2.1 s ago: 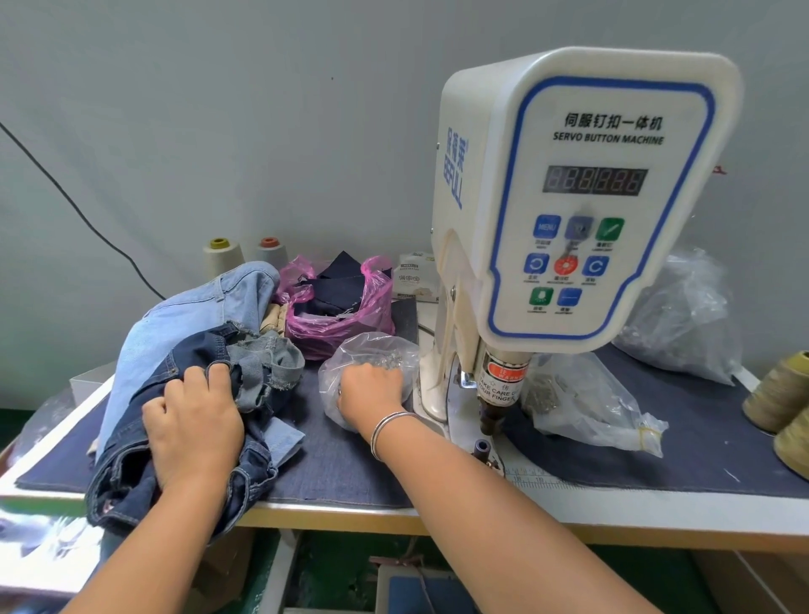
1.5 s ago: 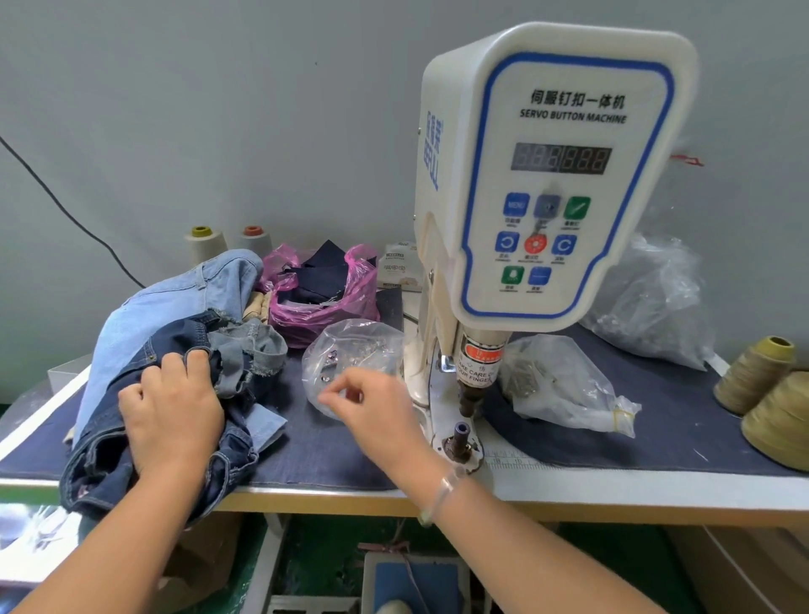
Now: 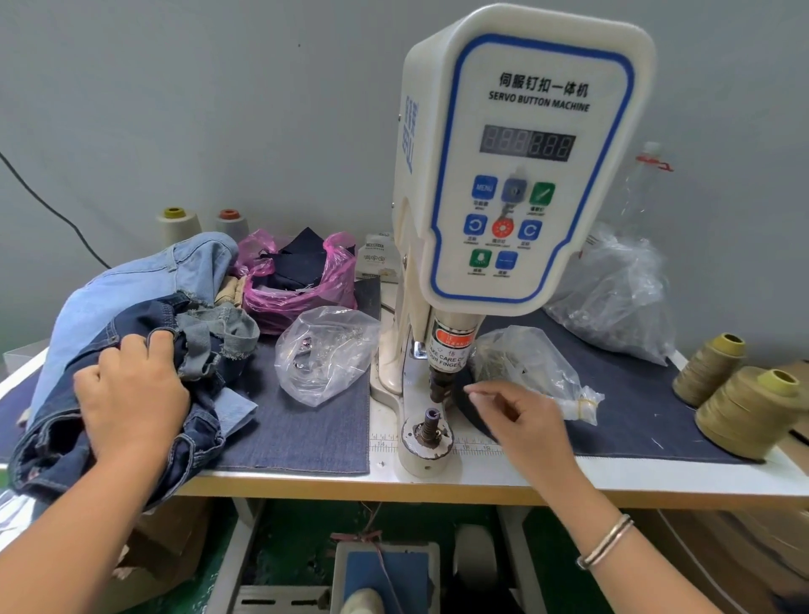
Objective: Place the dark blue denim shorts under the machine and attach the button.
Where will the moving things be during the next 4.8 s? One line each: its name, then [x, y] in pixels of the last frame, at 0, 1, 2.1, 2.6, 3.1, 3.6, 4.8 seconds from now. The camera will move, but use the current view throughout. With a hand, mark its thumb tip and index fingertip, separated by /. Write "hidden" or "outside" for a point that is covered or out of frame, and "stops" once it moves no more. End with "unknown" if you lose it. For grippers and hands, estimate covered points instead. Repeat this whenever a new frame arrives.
left hand: [144, 375]/[151, 355] [156, 387]/[155, 357] stops
right hand: [472, 396]/[463, 393] [522, 375]/[513, 373] [461, 399]/[457, 403] [492, 412]/[493, 414] [508, 422]/[504, 423] [439, 411]/[449, 427] [437, 401]/[431, 405]

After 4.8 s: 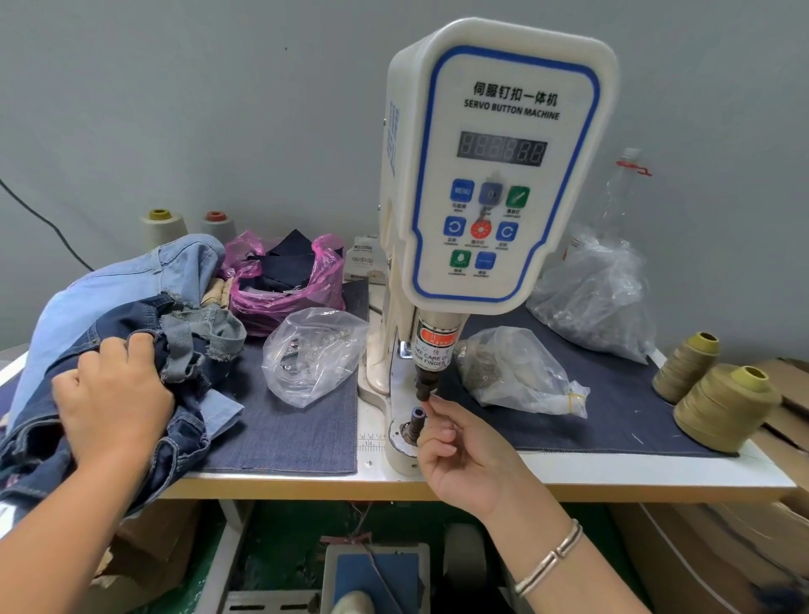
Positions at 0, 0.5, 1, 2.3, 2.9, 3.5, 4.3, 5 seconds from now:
dark blue denim shorts: [111, 399] [116, 397] [154, 404] [449, 485] [415, 555] [452, 504] [411, 483] [411, 489]
left hand: [139, 387]/[134, 359] [140, 392]/[131, 362] [151, 336]/[154, 310] [390, 368]/[397, 357] [448, 478]/[456, 474] [411, 458]/[413, 440] [399, 402]/[394, 390] [392, 399]/[388, 382]
right hand: [423, 400]/[418, 404] [471, 398]/[459, 400] [468, 403]/[459, 407] [466, 443]/[451, 416] [479, 506]/[481, 391] [442, 414]/[423, 418] [424, 387]/[412, 385] [424, 389]/[410, 389]

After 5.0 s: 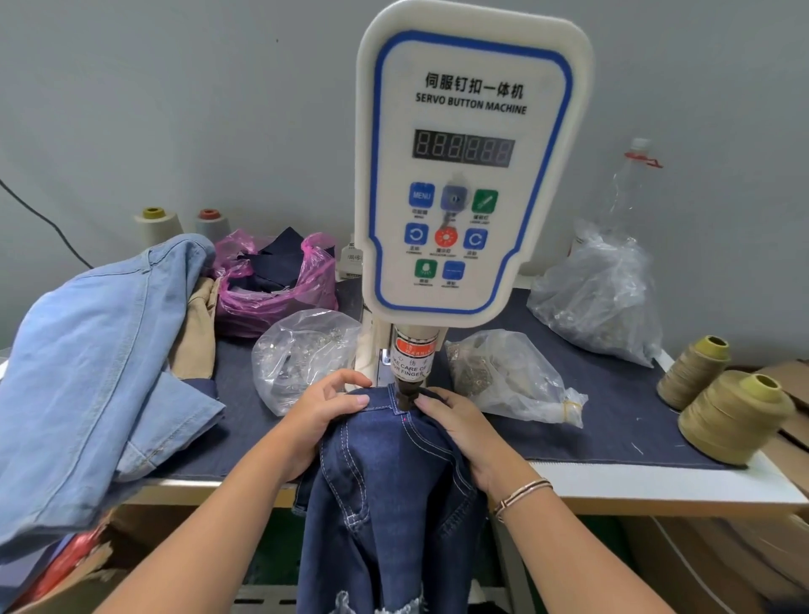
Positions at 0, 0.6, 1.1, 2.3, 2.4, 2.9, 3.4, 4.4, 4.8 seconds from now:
dark blue denim shorts: [392, 500] [391, 501] [389, 502] [356, 516] [320, 512] [323, 510] [325, 524] stops
left hand: [374, 406]/[372, 387] [371, 406]/[372, 388] [368, 405]/[369, 387] [349, 407]/[334, 417] [325, 387]/[299, 398] [331, 391]/[307, 402] stops
right hand: [409, 395]/[396, 395] [409, 395]/[397, 396] [409, 394]/[396, 396] [483, 391]/[473, 388] [531, 368]/[524, 373] [495, 370]/[488, 373] [498, 377]/[489, 374] [469, 379]/[474, 386] [409, 426]/[413, 439]

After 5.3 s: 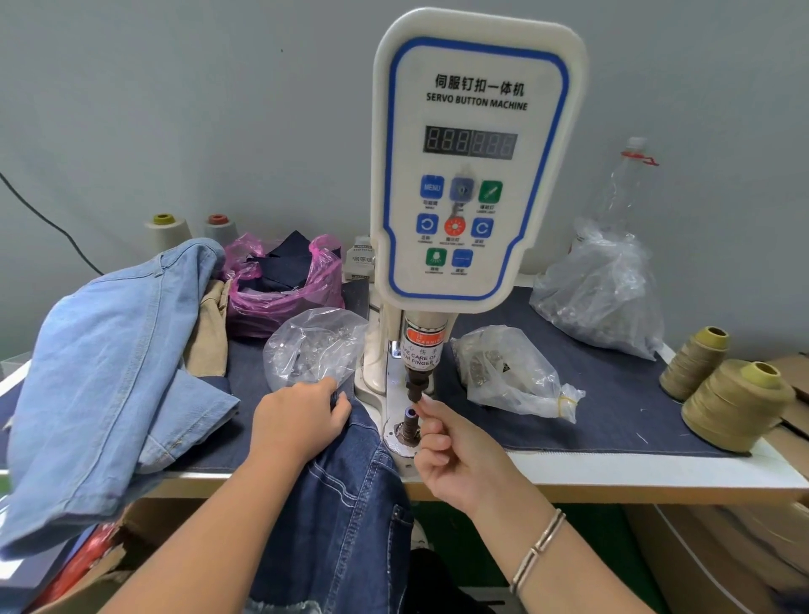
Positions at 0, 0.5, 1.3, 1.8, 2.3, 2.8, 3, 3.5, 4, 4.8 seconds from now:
dark blue denim shorts: [339, 519] [338, 521] [335, 535] [336, 520] [338, 518] [340, 514] [341, 517] [342, 520] [342, 517] [343, 507]
left hand: [340, 391]/[322, 400] [341, 391]/[324, 398] [329, 410]/[321, 416] [318, 400]/[313, 403] [322, 400]/[317, 407] [342, 385]/[328, 393] [341, 385]/[326, 394] [339, 387]/[323, 400] [337, 387]/[323, 403] [383, 387]/[368, 410]
right hand: [415, 401]/[411, 410] [422, 398]/[409, 402] [306, 381]/[287, 389] [301, 350]/[294, 345] [307, 352]/[297, 347] [361, 432]/[361, 439] [426, 416]/[424, 420] [411, 407]/[413, 400] [413, 410]/[408, 402] outside/[362, 543]

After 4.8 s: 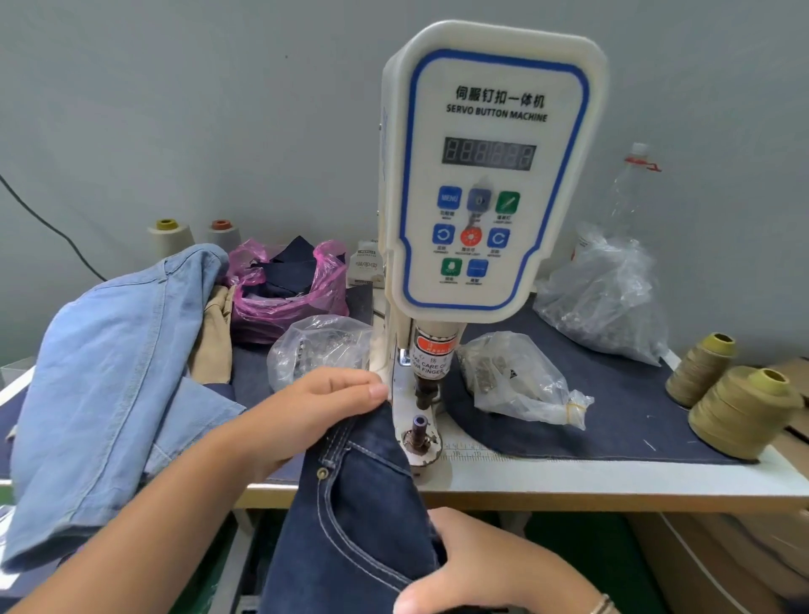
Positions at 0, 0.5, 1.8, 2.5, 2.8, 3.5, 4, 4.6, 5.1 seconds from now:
dark blue denim shorts: [354, 519] [412, 511] [403, 485] [410, 484] [405, 486] [400, 486] stops
small brass button cap: [322, 473] hidden hidden [482, 475] [492, 480] [486, 480] [483, 485] stops
left hand: [395, 397]/[379, 420] [372, 487]/[373, 458] [369, 400]/[372, 378] [377, 396]/[378, 372] [376, 377]/[378, 372] [368, 371]/[368, 375] [371, 374]/[365, 373] [364, 374]/[364, 373] [359, 367]/[367, 374]
right hand: outside/[373, 555] [464, 435]/[440, 423] [438, 376]/[433, 366] [452, 384]/[444, 367] [445, 384]/[441, 364] [429, 399]/[436, 369] [428, 400]/[434, 372] [428, 397]/[435, 370] [432, 392]/[434, 372]

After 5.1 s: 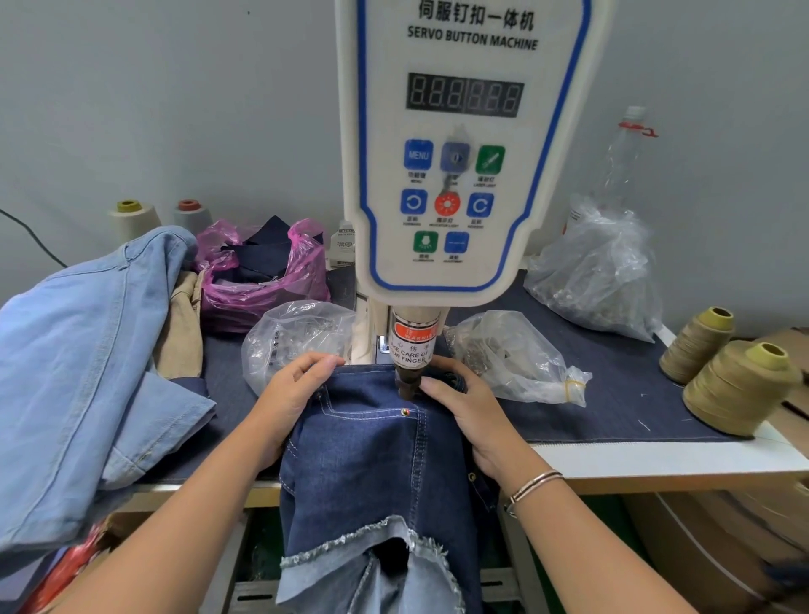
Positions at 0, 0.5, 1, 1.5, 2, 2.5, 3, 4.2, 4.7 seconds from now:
dark blue denim shorts: [383, 481] [354, 495] [364, 501] [361, 504] [308, 522] [313, 523] [311, 524] [316, 527] [298, 515]
small brass button cap: [406, 411] [373, 471] [376, 468] [380, 477] hidden hidden hidden hidden hidden
left hand: [337, 356]/[347, 362] [323, 390]/[333, 398] [324, 409]/[333, 422] [309, 419]/[318, 421] [291, 407]/[299, 420] [303, 407]/[316, 415] [302, 406]/[317, 418] [293, 401]/[289, 421] [292, 396]/[290, 408]
right hand: [417, 379]/[419, 358] [505, 372]/[500, 376] [490, 354]/[488, 361] [501, 357]/[491, 361] [503, 348]/[508, 355] [409, 403]/[420, 417] [411, 400]/[403, 407] [279, 343]/[271, 339] [272, 336]/[264, 334]

